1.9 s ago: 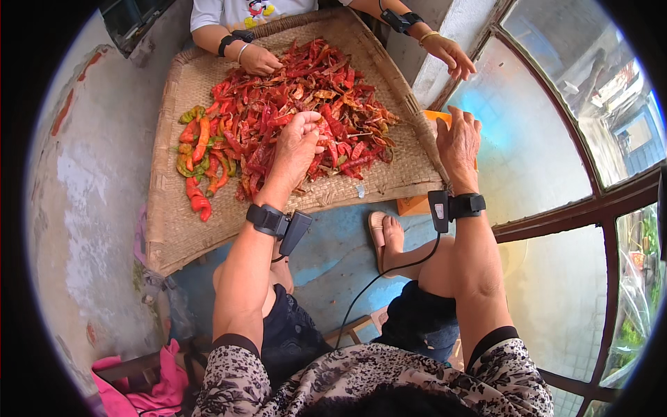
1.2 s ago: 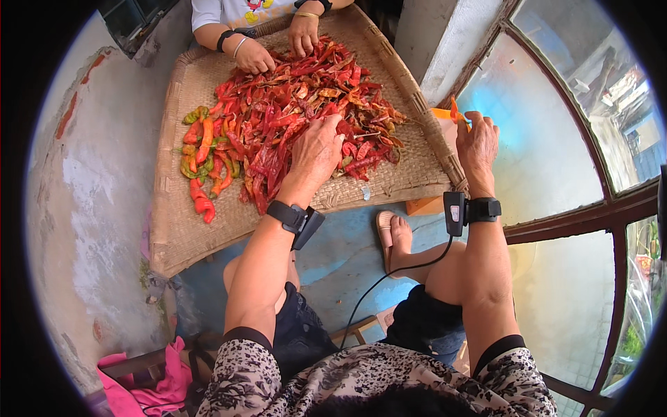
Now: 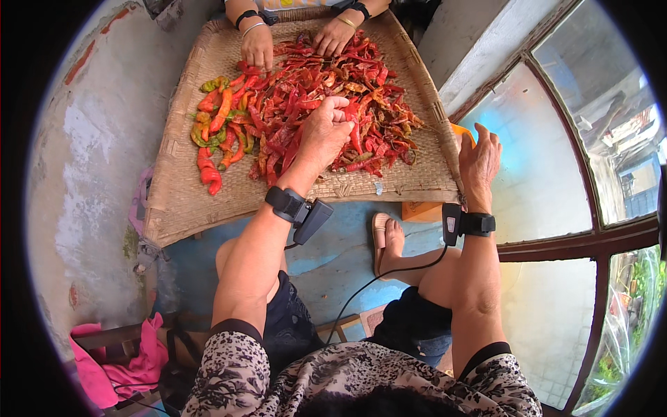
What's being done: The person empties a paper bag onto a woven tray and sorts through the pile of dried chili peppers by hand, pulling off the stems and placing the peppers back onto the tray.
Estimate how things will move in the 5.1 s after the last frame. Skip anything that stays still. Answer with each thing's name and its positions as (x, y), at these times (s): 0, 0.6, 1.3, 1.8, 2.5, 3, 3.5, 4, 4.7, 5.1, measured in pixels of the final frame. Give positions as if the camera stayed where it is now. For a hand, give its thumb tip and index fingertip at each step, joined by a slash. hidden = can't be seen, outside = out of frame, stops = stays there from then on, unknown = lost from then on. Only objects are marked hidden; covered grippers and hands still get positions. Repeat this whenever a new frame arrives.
long bright red chili: (354, 129) (468, 114) hidden hidden hidden hidden hidden hidden hidden hidden
red dried chili with stem: hidden hidden (364, 105) (370, 109) (388, 139) hidden hidden hidden hidden hidden
yellowish dried chili: hidden hidden hidden hidden hidden hidden hidden hidden (373, 110) (349, 119)
left hand: (353, 120)/(350, 102) (321, 118)/(320, 89) (357, 120)/(356, 109) (356, 120)/(355, 112) (378, 136)/(378, 128) (372, 149)/(366, 133) (380, 136)/(373, 131) (383, 133)/(385, 121) (374, 119)/(377, 94) (356, 126)/(349, 101)
right hand: (463, 129)/(474, 124) (465, 133)/(469, 133) (371, 107)/(359, 117) (413, 105)/(410, 102) (399, 138)/(402, 130) (453, 140)/(462, 128) (386, 119)/(389, 127) (470, 143)/(480, 133) (438, 138)/(443, 134) (363, 116)/(366, 107)

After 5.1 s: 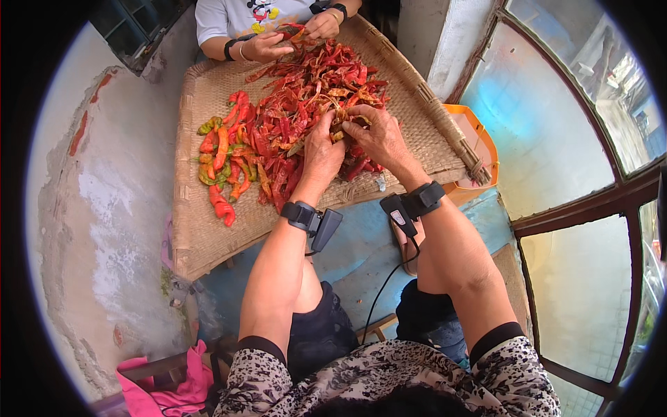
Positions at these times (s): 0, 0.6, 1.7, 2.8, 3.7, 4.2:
yellowish dried chili: (338, 127) (321, 130) (347, 129) (353, 132) (337, 123) (315, 119)
left hand: (346, 133)/(333, 110) (332, 125)/(322, 113) (360, 124)/(356, 112) (368, 130)/(364, 121) (348, 121)/(347, 111) (321, 112)/(319, 106)
right hand: (348, 122)/(350, 111) (444, 83)/(443, 79) (371, 128)/(372, 121) (406, 117)/(411, 109) (398, 118)/(403, 113) (368, 127)/(368, 123)

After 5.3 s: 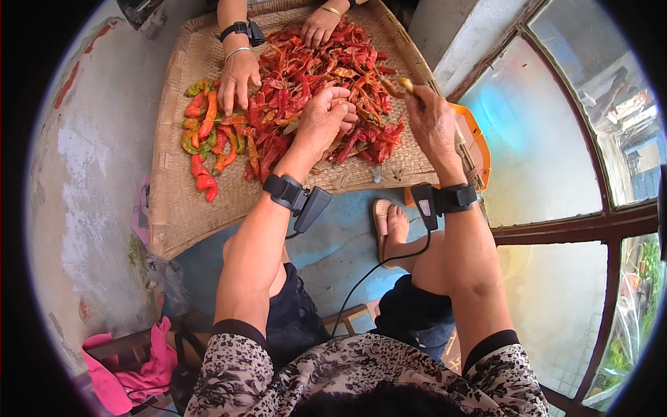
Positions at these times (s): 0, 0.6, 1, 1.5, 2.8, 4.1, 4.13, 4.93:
left hand: (348, 102)/(351, 92) (345, 98)/(352, 92) (347, 135)/(341, 112) (344, 130)/(349, 120) (347, 117)/(345, 105) (343, 118)/(346, 113) (337, 121)/(341, 114) (343, 119)/(348, 114)
right hand: (409, 93)/(412, 95) (397, 127)/(396, 116) (379, 124)/(379, 112) (438, 100)/(441, 98) (452, 108)/(452, 108) (398, 205)/(396, 204) stops

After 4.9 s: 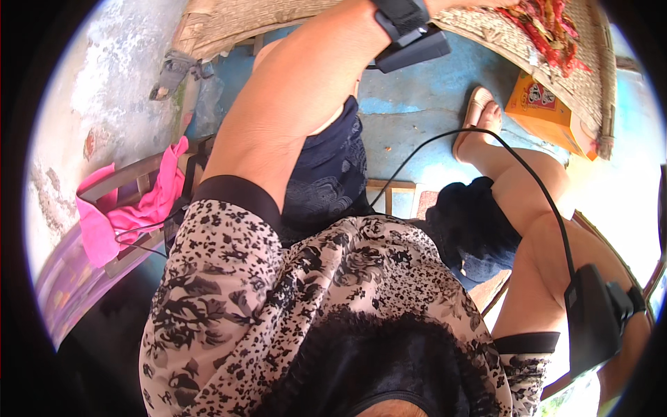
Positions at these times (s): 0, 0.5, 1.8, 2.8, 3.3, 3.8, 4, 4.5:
right hand: (496, 104)/(494, 102) (490, 103)/(488, 102) (489, 106)/(486, 105) (491, 113)/(487, 112) (514, 120)/(514, 115) unknown

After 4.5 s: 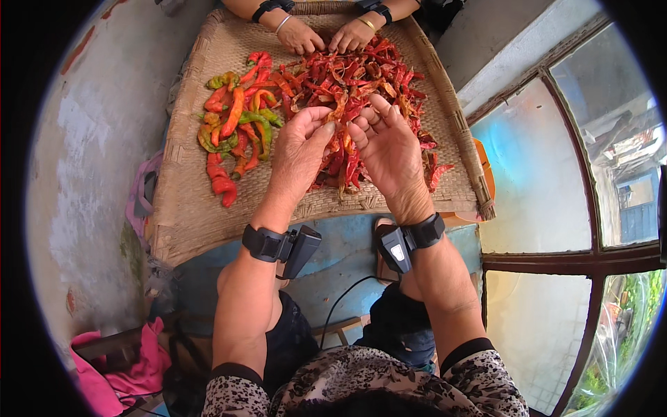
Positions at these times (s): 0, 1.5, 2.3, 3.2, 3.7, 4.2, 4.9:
orange-brown dried chili: (339, 114) (387, 133) (407, 132) hidden hidden hidden hidden
short red dried chili: (438, 174) (438, 174) (438, 174) (438, 174) (431, 174) (442, 153) hidden
left hand: (332, 120)/(333, 112) (373, 148)/(370, 144) (361, 139)/(356, 139) (400, 160)/(399, 158) (393, 137)/(395, 155) (390, 152)/(395, 154) (396, 164)/(397, 163)
right hand: (398, 102)/(374, 95) (403, 117)/(398, 128) (428, 122)/(421, 128) (500, 140)/(505, 139) (435, 172)/(426, 159) (452, 154)/(450, 148) (454, 151)/(454, 145)

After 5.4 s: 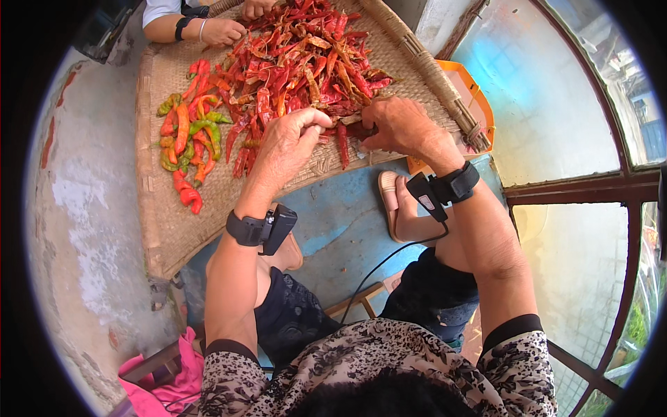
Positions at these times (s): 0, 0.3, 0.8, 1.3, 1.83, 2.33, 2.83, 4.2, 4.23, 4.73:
broad dark red dried chili: hidden hidden hidden (327, 102) (307, 95) (309, 93) (318, 92) (322, 95) (322, 95) (332, 99)
thin pale dried chili: hidden hidden hidden hidden hidden hidden hidden (417, 32) (434, 33) hidden
left hand: (323, 132)/(331, 127) (330, 121)/(337, 113) (347, 131)/(355, 118) (331, 107)/(321, 102) (311, 101)/(303, 99) (315, 99)/(308, 96) (321, 101)/(314, 99) (321, 104)/(315, 103) (320, 104)/(315, 103) (334, 108)/(325, 104)
right hand: (369, 135)/(374, 123) (376, 98)/(381, 93) (476, 45)/(479, 49) (399, 74)/(391, 57) (373, 58)/(376, 51) (465, 63)/(471, 50) (381, 80)/(377, 73) (430, 48)/(434, 49) (441, 46)/(445, 47) (380, 89)/(383, 84)

